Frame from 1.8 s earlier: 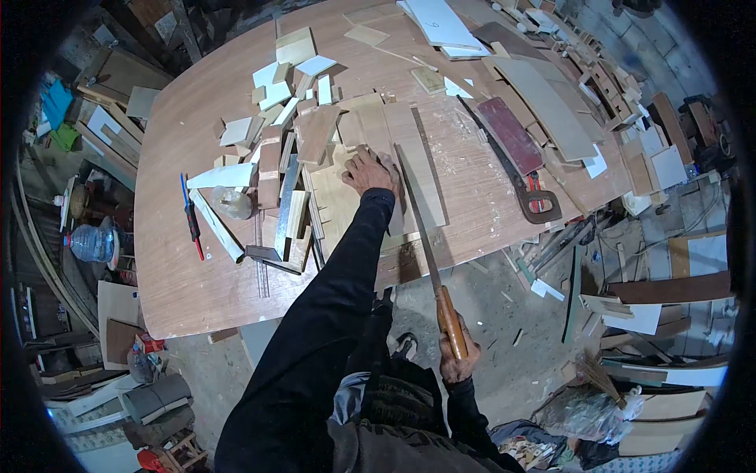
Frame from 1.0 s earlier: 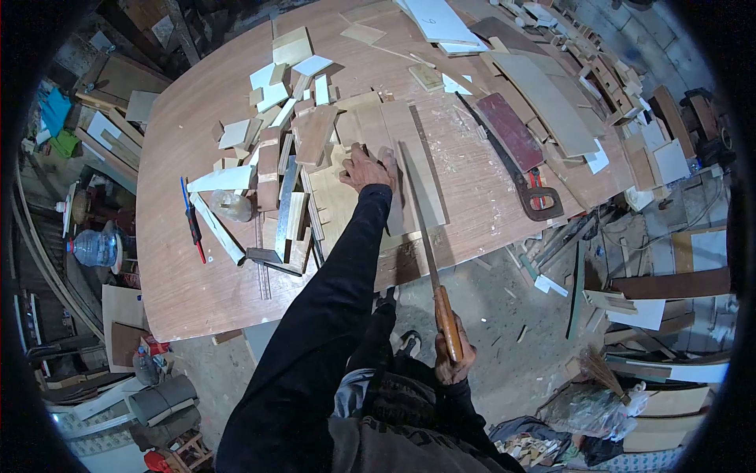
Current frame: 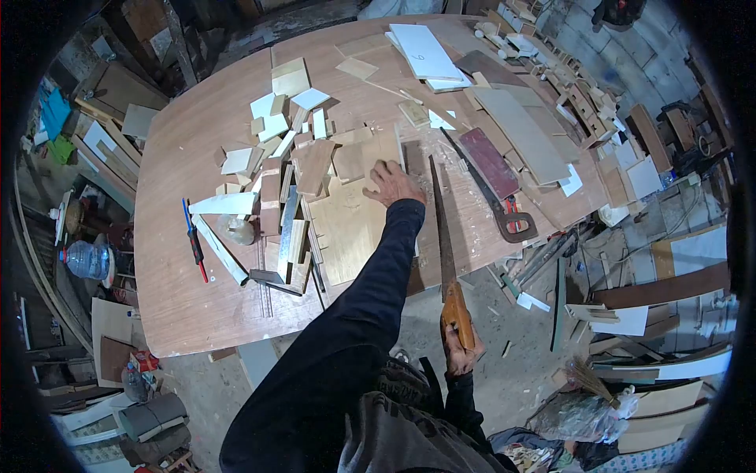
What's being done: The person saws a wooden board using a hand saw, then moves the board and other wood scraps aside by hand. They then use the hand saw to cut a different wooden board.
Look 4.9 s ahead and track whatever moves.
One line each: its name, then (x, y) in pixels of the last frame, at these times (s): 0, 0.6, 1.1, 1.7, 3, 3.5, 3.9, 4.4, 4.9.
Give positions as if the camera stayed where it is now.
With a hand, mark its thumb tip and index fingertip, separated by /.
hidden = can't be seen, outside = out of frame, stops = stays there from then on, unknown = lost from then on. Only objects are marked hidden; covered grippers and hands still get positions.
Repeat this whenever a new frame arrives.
hand saw with wooden handle: (449, 265) (445, 254) (424, 247) (416, 243) (399, 216) (400, 235) (404, 247) (406, 253) (403, 245)
left hand: (412, 190)/(395, 170) (393, 197)/(365, 187) (382, 197)/(365, 202) (369, 179)/(356, 188) (374, 187)/(364, 165) stops
right hand: (450, 327)/(463, 313) (446, 318)/(458, 306) (429, 314)/(444, 296) (423, 313)/(436, 296) (411, 279)/(423, 258) (412, 301)/(420, 281) (412, 315)/(420, 298) (413, 322)/(423, 305) (410, 309)/(419, 293)

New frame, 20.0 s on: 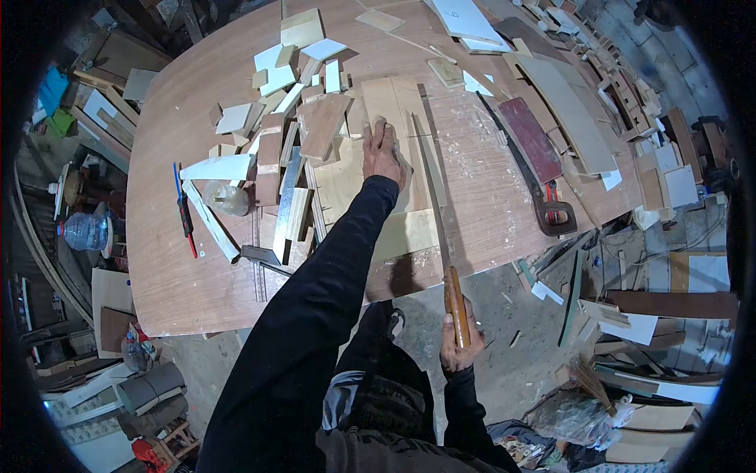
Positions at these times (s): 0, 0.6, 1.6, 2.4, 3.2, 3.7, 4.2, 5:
hand saw with wooden handle: (443, 234) (435, 240) (431, 233) (429, 235) (431, 247) (429, 245) (429, 240) (429, 247)
right hand: (448, 317)/(462, 296) (440, 322)/(452, 302) (438, 317)/(447, 300) (437, 319)/(448, 300) (436, 327)/(443, 311) (435, 322)/(445, 305) (435, 326)/(447, 306) (437, 330)/(449, 308)

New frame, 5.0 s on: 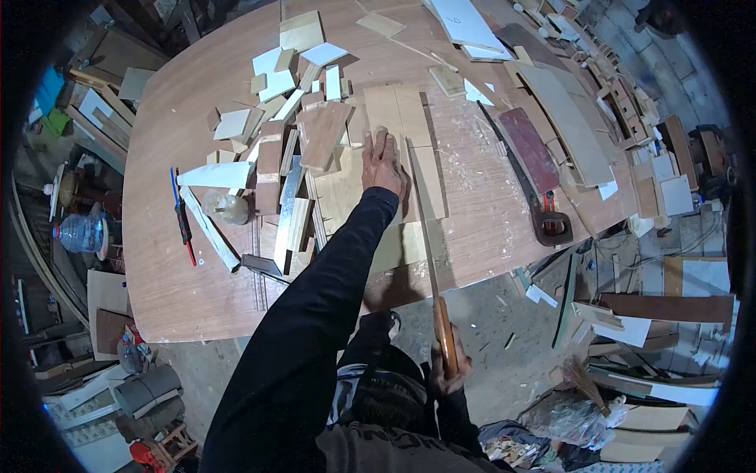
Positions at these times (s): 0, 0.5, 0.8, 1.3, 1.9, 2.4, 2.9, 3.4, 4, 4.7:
hand saw with wooden handle: (430, 260) (432, 261) (431, 255) (430, 253) (446, 254) (432, 264) (437, 242) (430, 240) (445, 257) (446, 235)
right hand: (437, 341)/(449, 320) (436, 341)/(448, 322) (437, 338)/(448, 320) (436, 337)/(447, 318) (447, 337)/(460, 319) (436, 348)/(451, 331) (442, 322)/(454, 302) (433, 319)/(447, 300) (450, 341)/(463, 323) (456, 326)/(470, 307)

